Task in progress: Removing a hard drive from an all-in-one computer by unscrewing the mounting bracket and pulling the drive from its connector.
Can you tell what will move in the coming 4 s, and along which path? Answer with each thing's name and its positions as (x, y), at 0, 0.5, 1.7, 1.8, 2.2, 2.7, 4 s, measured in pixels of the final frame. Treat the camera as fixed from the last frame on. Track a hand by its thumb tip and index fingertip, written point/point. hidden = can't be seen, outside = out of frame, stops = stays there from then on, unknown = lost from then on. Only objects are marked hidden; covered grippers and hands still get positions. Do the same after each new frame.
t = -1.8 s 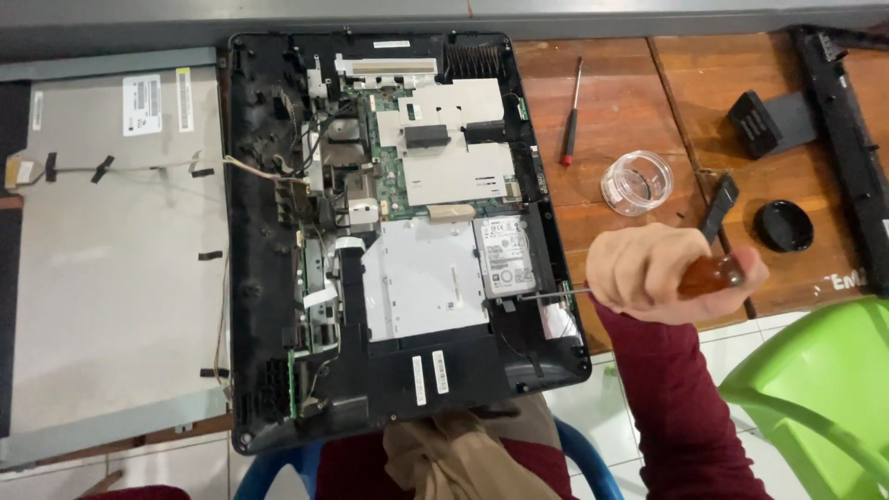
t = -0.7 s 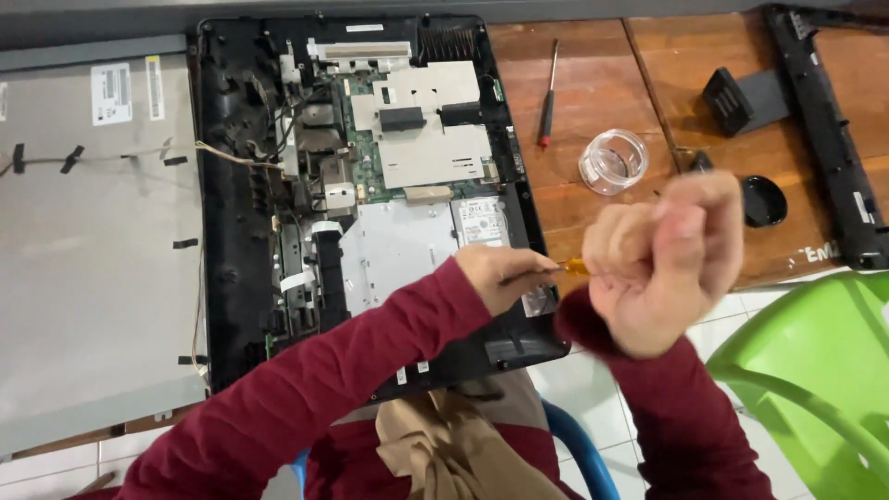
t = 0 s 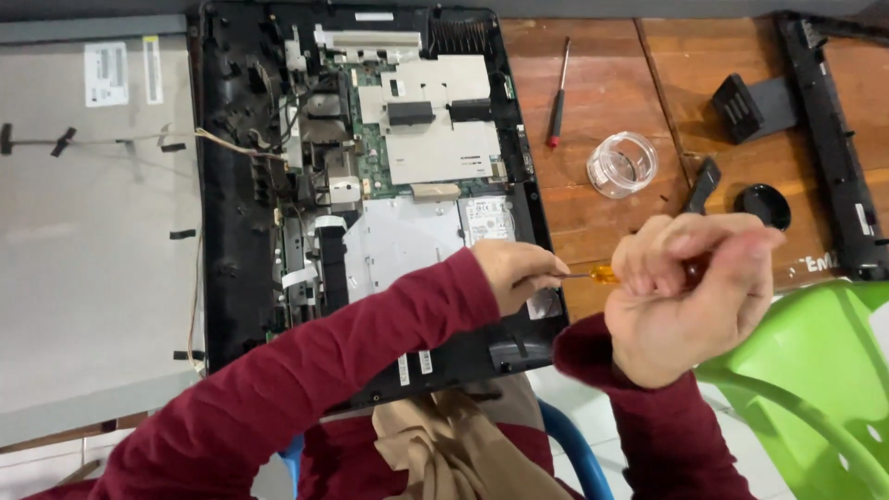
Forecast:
orange-handled screwdriver: (606, 274) (596, 249) (580, 264) (582, 259) (593, 259) (598, 269) (773, 300)
left hand: (555, 275)/(565, 272) (547, 272)/(556, 270) (551, 289)/(541, 279) (545, 280)/(544, 277) (562, 291)/(535, 273) (551, 292)/(551, 283) (185, 326)/(200, 290)
right hand: (718, 224)/(669, 240) (692, 259)/(665, 284) (726, 310)/(683, 342) (691, 321)/(634, 325) (621, 243)/(649, 207) (607, 259)/(622, 225) (846, 320)/(827, 313)

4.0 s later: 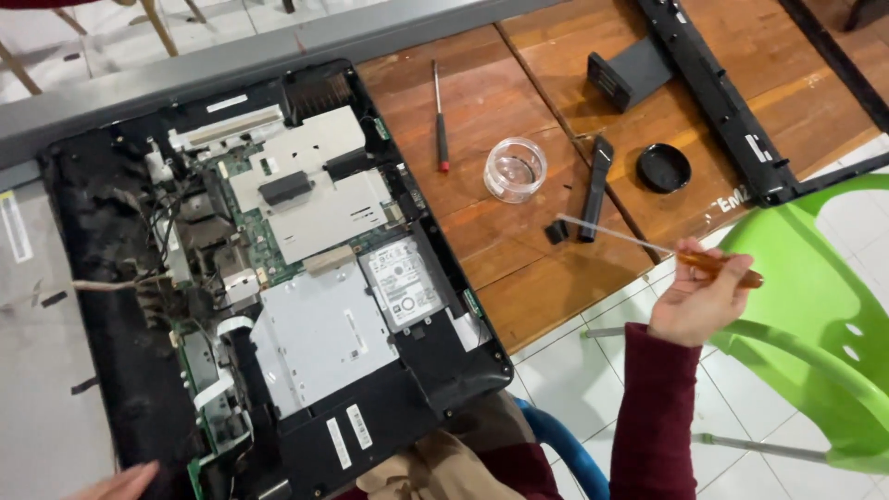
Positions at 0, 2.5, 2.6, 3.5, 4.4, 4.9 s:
orange-handled screwdriver: (681, 254) (641, 293) (644, 285) (586, 293) (486, 288) (483, 287)
round black lid: (663, 168) (548, 241) (553, 236) (495, 250) stops
right hand: (747, 255)/(730, 253) (569, 284)/(558, 265) (572, 273)/(564, 258) (688, 306)/(651, 254) (511, 281)/(523, 256) (509, 279)/(520, 253)

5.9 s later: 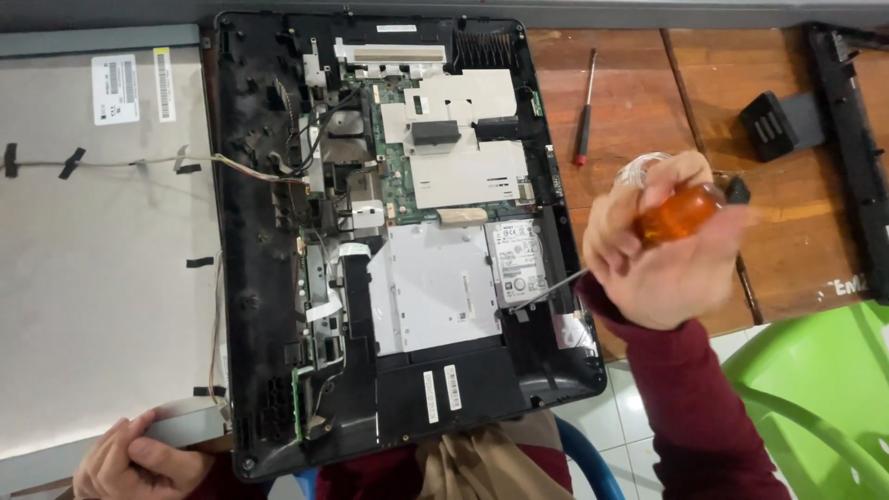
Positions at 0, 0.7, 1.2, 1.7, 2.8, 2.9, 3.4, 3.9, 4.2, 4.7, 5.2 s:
orange-handled screwdriver: (632, 240) (615, 253) (609, 258) (626, 268) (632, 272) (650, 317) (579, 304) (607, 270) (597, 248) (615, 277) (600, 257)
left hand: (127, 442)/(142, 420) (127, 447)/(140, 419) (128, 447)/(144, 420) (127, 446)/(139, 423) (230, 347)/(242, 320) (385, 311)/(406, 292) (537, 314)/(549, 313) (544, 304)/(550, 295) (546, 293)/(554, 289) (553, 295)/(550, 291) (547, 294)/(541, 289)
right hand: (680, 226)/(639, 210) (736, 232)/(695, 212) (713, 239)/(681, 211) (707, 267)/(630, 233) (723, 200)/(667, 267) (756, 262)/(680, 320) (690, 347)/(591, 350) (674, 238)/(608, 274) (719, 252)/(626, 245) (728, 239)/(687, 279) (746, 232)/(640, 244)

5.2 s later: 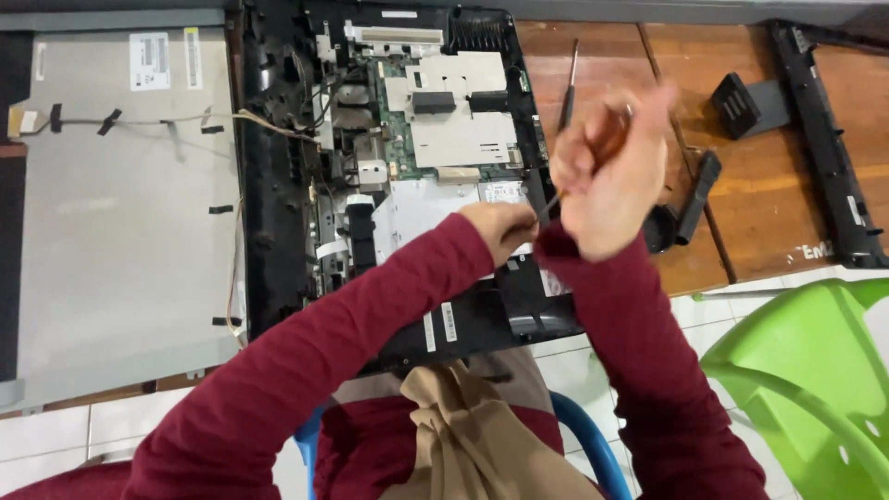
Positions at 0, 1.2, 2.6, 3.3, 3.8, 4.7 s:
orange-handled screwdriver: (576, 174) (551, 149) (550, 181) (567, 210) (547, 167) (562, 192)
left hand: (535, 234)/(530, 231) (520, 226)/(525, 224) (524, 241)/(510, 240) (530, 255)/(524, 252) (519, 244)/(517, 243) (537, 261)/(510, 246)
right hand: (671, 91)/(599, 124) (603, 52)/(575, 92) (579, 83)/(539, 102) (614, 122)/(595, 126) (582, 92)/(555, 113) (575, 136)/(590, 108)

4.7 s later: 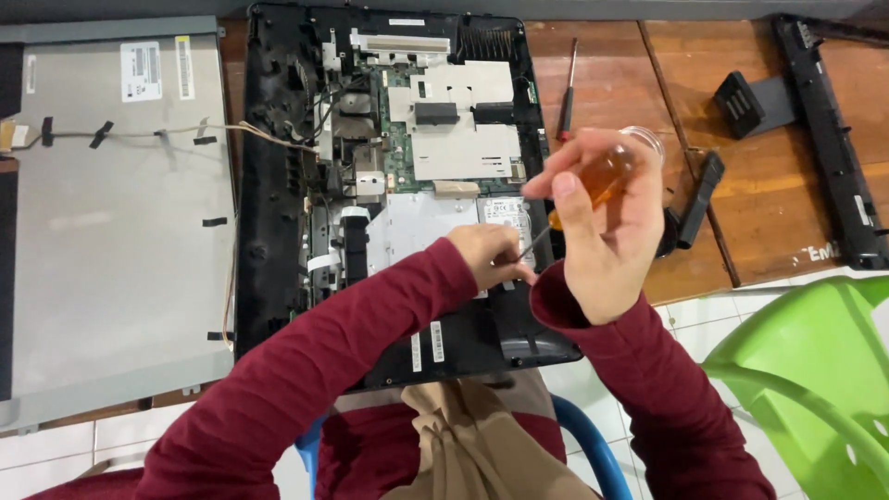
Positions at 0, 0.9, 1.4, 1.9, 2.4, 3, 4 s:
orange-handled screwdriver: (558, 219) (570, 219) (582, 225) (550, 231) (565, 225) (554, 204) (574, 214)
left hand: (534, 283)/(508, 265) (517, 271)/(527, 271) (523, 273)/(518, 270) (530, 283)/(509, 270) (535, 277)/(499, 267) (527, 274)/(497, 261) (507, 268)/(518, 262)
right hand: (565, 174)/(582, 145) (585, 171)/(587, 163) (608, 173)/(614, 167) (550, 221)/(500, 192) (540, 183)/(573, 156) (542, 184)/(590, 147) (585, 180)/(602, 153)

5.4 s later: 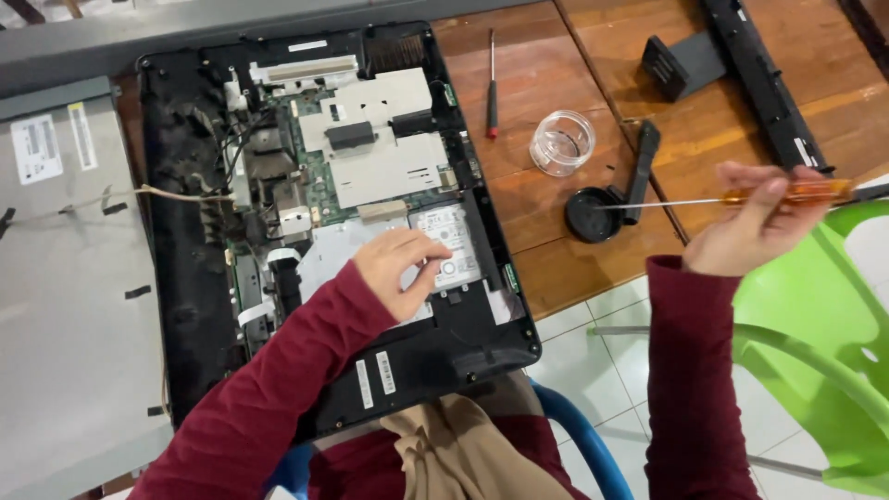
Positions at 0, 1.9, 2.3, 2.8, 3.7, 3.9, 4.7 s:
orange-handled screwdriver: (732, 200) (627, 290) (557, 255) (548, 249) (597, 243) (602, 259) (538, 319)
hard drive with mounting bracket: (446, 246) (446, 246) (438, 240) (439, 240) (474, 237) (508, 223) (441, 386)
left hand: (437, 260)/(448, 259) (155, 442)/(153, 417) (157, 439)/(159, 414) (155, 423)/(161, 401) (156, 425)/(163, 404) (157, 427)/(159, 407) (283, 427)/(290, 374)
right hand: (799, 174)/(818, 166) (595, 259)/(590, 237) (473, 282)/(463, 249) (474, 269)/(462, 254) (524, 271)/(518, 243) (560, 252)/(564, 235) (514, 346)/(517, 350)

